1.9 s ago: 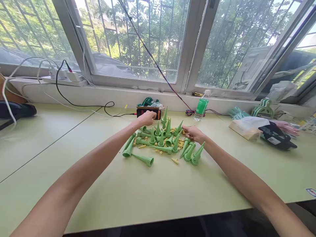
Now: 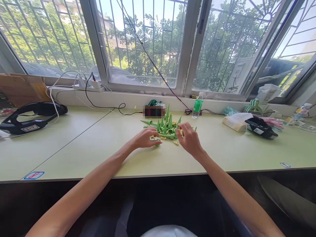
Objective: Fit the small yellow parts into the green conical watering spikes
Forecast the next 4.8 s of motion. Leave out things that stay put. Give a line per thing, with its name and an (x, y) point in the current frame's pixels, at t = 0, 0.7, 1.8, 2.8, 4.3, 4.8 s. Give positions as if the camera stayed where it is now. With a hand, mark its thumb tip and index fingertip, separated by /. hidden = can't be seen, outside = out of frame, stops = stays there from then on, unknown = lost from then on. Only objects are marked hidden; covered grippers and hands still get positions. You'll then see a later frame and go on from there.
green conical watering spike: (155, 139) (155, 132) (156, 138) (153, 127) (156, 130) (156, 131)
left hand: (161, 142)/(158, 140) (156, 125)/(154, 130) (161, 138)/(159, 139) (156, 128)/(153, 129) (159, 130)/(156, 132) (160, 130)/(158, 130)
right hand: (176, 130)/(176, 127) (162, 138)/(161, 137) (162, 133)/(160, 127) (158, 142)/(154, 142) (164, 131)/(163, 132) (164, 131)/(163, 132)

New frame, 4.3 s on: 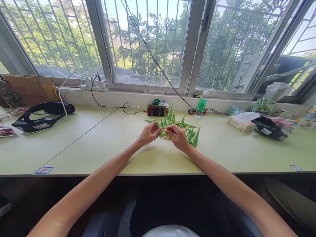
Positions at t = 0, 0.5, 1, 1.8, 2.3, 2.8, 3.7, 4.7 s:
green conical watering spike: (159, 129) (159, 129) (159, 129) (160, 131) (160, 133) (165, 144) (149, 121) (150, 115)
small yellow valve part: (166, 130) (166, 130) (166, 131) (165, 132) (164, 134) (169, 147) hidden hidden
left hand: (163, 129)/(159, 131) (163, 128)/(161, 129) (163, 128)/(160, 130) (165, 133)/(162, 131) (164, 135)/(162, 134) (167, 145)/(167, 147) (152, 124)/(151, 125) (157, 114)/(154, 118)
right hand: (167, 130)/(166, 131) (167, 130)/(166, 131) (167, 130)/(168, 133) (166, 130)/(171, 138) (165, 134)/(170, 141) (180, 110)/(182, 113) (167, 123)/(165, 123) (186, 102)/(185, 102)

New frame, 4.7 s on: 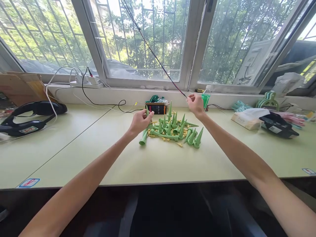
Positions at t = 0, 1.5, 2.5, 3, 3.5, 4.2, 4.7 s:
green conical watering spike: (148, 113) (162, 131) stops
small yellow plastic part: (188, 98) (168, 134) stops
left hand: (155, 112)/(152, 117) (167, 136)/(166, 134) (166, 136)/(166, 135) (167, 135)/(167, 130) (166, 138)/(167, 135) stops
right hand: (187, 98)/(186, 98) (168, 134)/(168, 135) (169, 131)/(171, 139) (168, 132)/(170, 138) (169, 132)/(172, 141) (167, 134)/(166, 132) (169, 133)/(170, 140)

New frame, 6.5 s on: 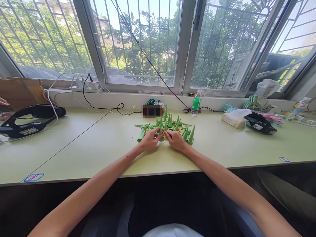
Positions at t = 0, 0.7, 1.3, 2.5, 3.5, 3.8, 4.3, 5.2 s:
left hand: (165, 135)/(165, 134) (163, 133)/(163, 131) (164, 134)/(163, 132) (164, 134)/(162, 131) (164, 133)/(162, 130) (164, 134)/(162, 131) (163, 137)/(163, 131) (164, 133)/(160, 129)
right hand: (165, 133)/(168, 139) (163, 136)/(163, 135) (164, 135)/(166, 141) (164, 135)/(166, 138) (163, 136)/(161, 133) (163, 137)/(161, 135) (164, 136)/(165, 140) (163, 136)/(162, 133)

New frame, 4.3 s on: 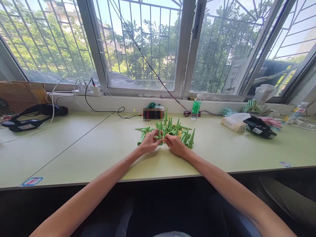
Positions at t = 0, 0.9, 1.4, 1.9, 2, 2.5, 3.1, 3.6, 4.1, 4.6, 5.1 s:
right hand: (164, 140)/(165, 144) (163, 140)/(162, 136) (164, 138)/(168, 144) (165, 134)/(169, 141) (164, 135)/(166, 141) (164, 134)/(168, 141) (164, 138)/(168, 144) (165, 139)/(168, 145) (165, 136)/(169, 144) (165, 135)/(169, 143) (165, 140)/(168, 146)

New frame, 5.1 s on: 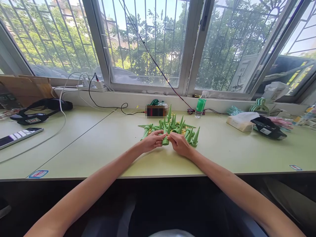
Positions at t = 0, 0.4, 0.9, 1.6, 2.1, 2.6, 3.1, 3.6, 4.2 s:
right hand: (168, 137)/(171, 143) (169, 136)/(171, 142) (168, 135)/(172, 142) (163, 140)/(172, 145) stops

